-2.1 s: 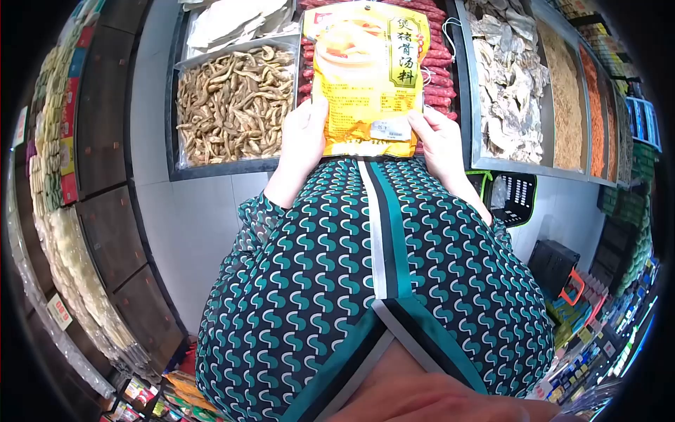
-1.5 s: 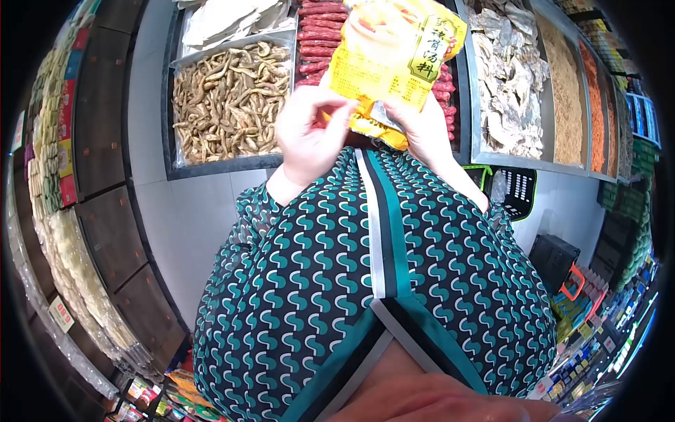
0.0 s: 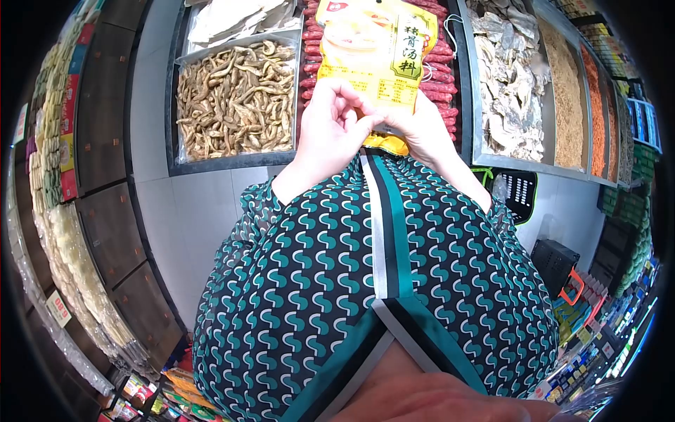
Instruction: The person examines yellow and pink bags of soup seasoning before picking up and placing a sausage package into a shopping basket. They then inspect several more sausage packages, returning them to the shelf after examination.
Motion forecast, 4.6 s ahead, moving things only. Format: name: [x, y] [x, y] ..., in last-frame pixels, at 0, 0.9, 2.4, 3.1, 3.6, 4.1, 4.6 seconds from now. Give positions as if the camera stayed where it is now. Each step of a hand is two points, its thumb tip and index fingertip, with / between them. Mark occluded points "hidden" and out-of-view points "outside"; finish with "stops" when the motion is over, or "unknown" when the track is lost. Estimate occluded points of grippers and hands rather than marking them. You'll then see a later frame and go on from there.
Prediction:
yellow soup seasoning bag with white label: [373, 69] [355, 80] hidden hidden hidden hidden hidden
left hand: [377, 119]/[353, 99] [333, 79]/[320, 63] [261, 131]/[230, 128] [259, 131]/[232, 127] [267, 132]/[240, 126] [289, 127]/[264, 117] [306, 117]/[281, 112]
right hand: [382, 110]/[378, 85] [373, 138]/[375, 105] unknown

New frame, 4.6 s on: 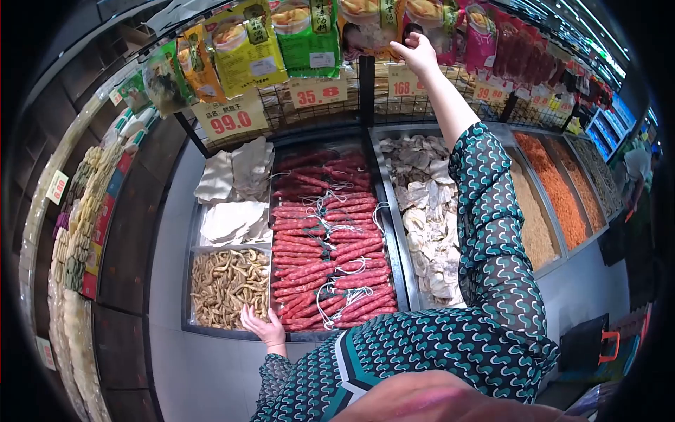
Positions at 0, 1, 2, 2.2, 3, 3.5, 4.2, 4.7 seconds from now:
yellow soup seasoning bag with portrait: [368, 26] [393, 146] [366, 272] [358, 271] [355, 269] [352, 268] [350, 279] [356, 286]
left hand: [268, 311]/[251, 307] [282, 300]/[266, 294] [340, 276]/[346, 279] [334, 275]/[340, 273] [328, 271]/[334, 272] [325, 274]/[332, 275] [334, 280]/[335, 267] [337, 279]/[340, 269]
right hand: [389, 45]/[413, 34] [414, 172]/[408, 170] [398, 277]/[390, 283] [397, 288]/[390, 299] [392, 294]/[387, 298] [385, 307]/[384, 306] [384, 286]/[381, 281] [392, 279]/[393, 269]

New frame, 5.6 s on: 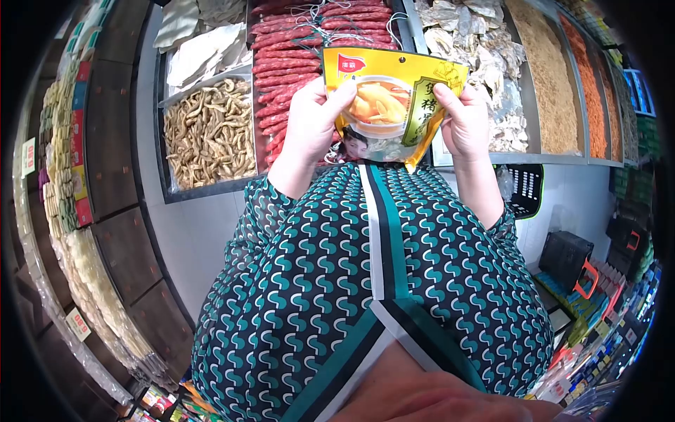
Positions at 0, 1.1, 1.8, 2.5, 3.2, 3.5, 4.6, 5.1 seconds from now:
pink soup seasoning bag with portrait: hidden hidden hidden hidden hidden outside [369, 87] [379, 95]
left hand: [349, 87]/[358, 79] [237, 142]/[214, 134] [237, 144]/[217, 139] [245, 144]/[226, 139] [256, 134]/[236, 127] [305, 104]/[295, 82] [314, 70]/[320, 74] [331, 74]/[335, 63]

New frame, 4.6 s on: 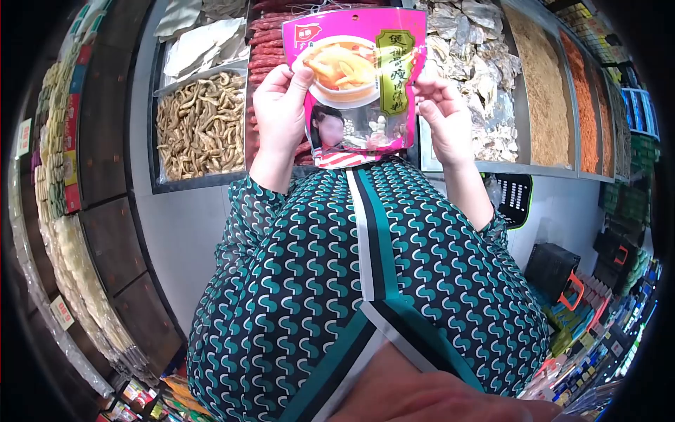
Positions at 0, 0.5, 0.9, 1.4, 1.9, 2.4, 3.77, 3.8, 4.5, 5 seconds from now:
pink soup seasoning bag with portrait: [356, 87] [366, 95] [375, 105] [352, 85] [396, 68] [395, 68] [378, 73] [376, 73] [371, 72] [370, 73]
left hand: [306, 68]/[311, 72] [321, 72]/[327, 62] [341, 81]/[343, 69] [308, 48]/[311, 42] [347, 118]/[349, 115] [339, 101]/[348, 109] [335, 100]/[341, 93] [335, 101]/[341, 94] [332, 100]/[336, 93] [344, 103]/[340, 90]
right hand: [417, 100]/[422, 83] [419, 102]/[427, 98] [425, 81]/[421, 70] [389, 125]/[386, 97] [411, 102]/[410, 90] [418, 95]/[414, 84] [402, 119]/[396, 108] [401, 120]/[395, 109] [408, 110]/[400, 109] [399, 121]/[395, 110]

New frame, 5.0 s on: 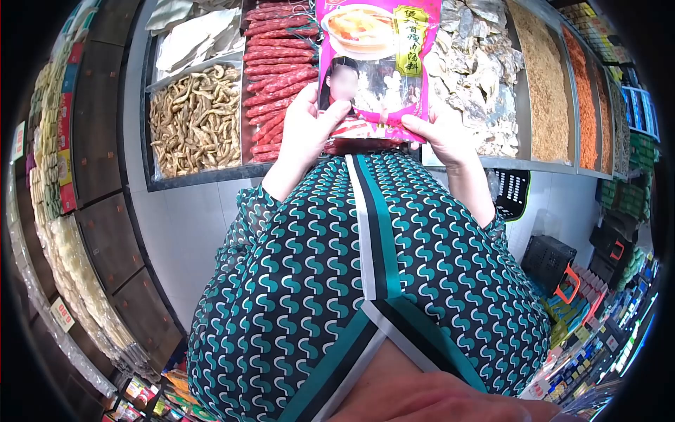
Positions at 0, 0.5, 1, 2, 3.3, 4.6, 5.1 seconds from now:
pink soup seasoning bag with white label: hidden hidden hidden hidden hidden [577, 33] [449, 102]
left hand: [347, 99]/[343, 85] [355, 110]/[336, 87] [352, 111]/[334, 85] [358, 118]/[334, 82] [368, 132]/[339, 109] [430, 126]/[415, 94] [432, 116]/[427, 98]

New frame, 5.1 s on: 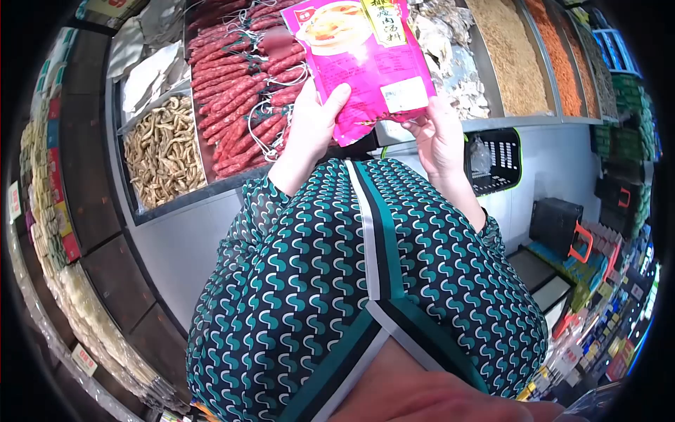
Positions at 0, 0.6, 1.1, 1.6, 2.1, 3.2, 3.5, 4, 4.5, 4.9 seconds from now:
pink soup seasoning bag with white label: [362, 65] [367, 81] [363, 76] [422, 34] hidden hidden hidden hidden hidden hidden
red sausage package: hidden hidden hidden hidden hidden hidden hidden hidden [485, 52] [483, 84]
left hand: [347, 85]/[344, 70] [341, 104]/[339, 83] [340, 105]/[334, 85] [375, 93]/[362, 57] [385, 72]/[362, 47] [420, 65]/[393, 45] [429, 68]/[401, 48] [448, 75]/[422, 53] [478, 91]/[470, 82] [465, 119]/[462, 106]
right hand: [434, 101]/[420, 90] [404, 121]/[399, 112] [414, 111]/[403, 106] [456, 81]/[451, 65] unknown

